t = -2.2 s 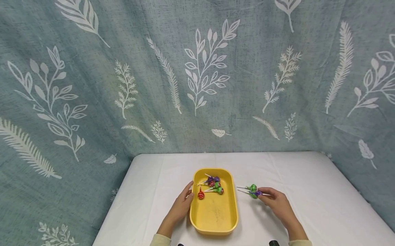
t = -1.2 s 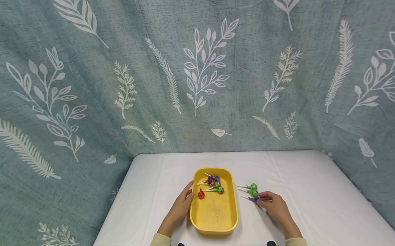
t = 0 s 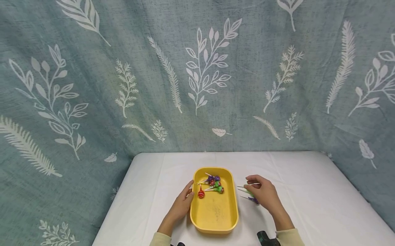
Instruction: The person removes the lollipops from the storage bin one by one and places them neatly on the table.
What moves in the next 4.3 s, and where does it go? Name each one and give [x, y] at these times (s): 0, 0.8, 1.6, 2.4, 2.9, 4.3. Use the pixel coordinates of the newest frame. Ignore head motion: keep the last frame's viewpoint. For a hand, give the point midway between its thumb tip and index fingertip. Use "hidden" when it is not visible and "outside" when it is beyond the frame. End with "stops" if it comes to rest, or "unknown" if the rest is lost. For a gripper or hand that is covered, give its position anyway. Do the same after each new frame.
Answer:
right hand: [248, 180] [229, 176] [222, 179] stops

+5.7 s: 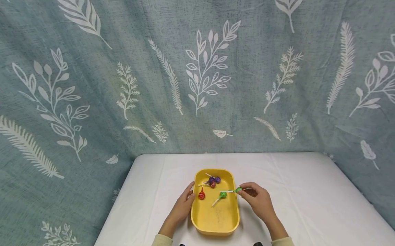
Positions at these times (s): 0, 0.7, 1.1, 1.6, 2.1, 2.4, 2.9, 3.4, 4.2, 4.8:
green lollipop: [238, 190] [252, 197] [258, 202] [258, 207] stops
right hand: [241, 186] [257, 192] [261, 198] [262, 203] [263, 201] [260, 194] [244, 186] [231, 183] [223, 186] [222, 187]

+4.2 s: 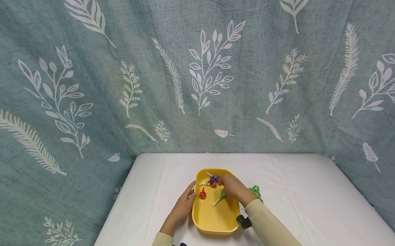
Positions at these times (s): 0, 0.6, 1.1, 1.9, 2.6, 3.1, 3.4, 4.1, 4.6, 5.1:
green lollipop: [223, 195] [221, 198] [218, 191] [225, 187] [230, 191] [239, 195] [248, 199] [262, 209] [262, 214] [262, 216]
right hand: [225, 186] [224, 187] [223, 188] [226, 185] [231, 187] [239, 191] [248, 194] [262, 206] [262, 211] [261, 213]

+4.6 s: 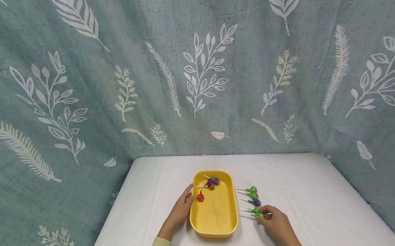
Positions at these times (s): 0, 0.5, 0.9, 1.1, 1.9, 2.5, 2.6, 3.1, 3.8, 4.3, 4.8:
right hand: [259, 212] [259, 214] [260, 214] [262, 210] [244, 187] [231, 180] [230, 178] [220, 177] [216, 180] [214, 183] [214, 184]

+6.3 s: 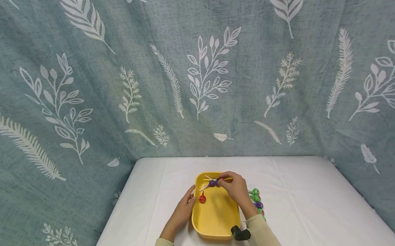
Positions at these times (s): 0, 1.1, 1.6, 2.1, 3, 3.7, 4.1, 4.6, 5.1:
dark red lollipop with yellow stick: [220, 179] [252, 185] [267, 191] [278, 194] [276, 197] stops
right hand: [223, 177] [254, 182] [268, 188] [279, 191] [280, 191] [260, 180] [244, 179] [229, 177] [215, 180]

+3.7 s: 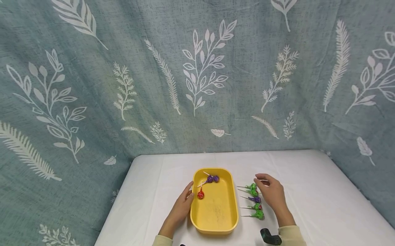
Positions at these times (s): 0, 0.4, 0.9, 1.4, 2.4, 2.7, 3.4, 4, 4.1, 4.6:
bright red lollipop: [201, 195] [201, 195] [201, 195] [201, 195] [200, 195] [201, 194] [206, 187] [212, 184] [213, 183] [216, 182]
right hand: [258, 175] [242, 175] [227, 173] [213, 176] [203, 191] [205, 191] [209, 188] [214, 181] [215, 180] [219, 179]

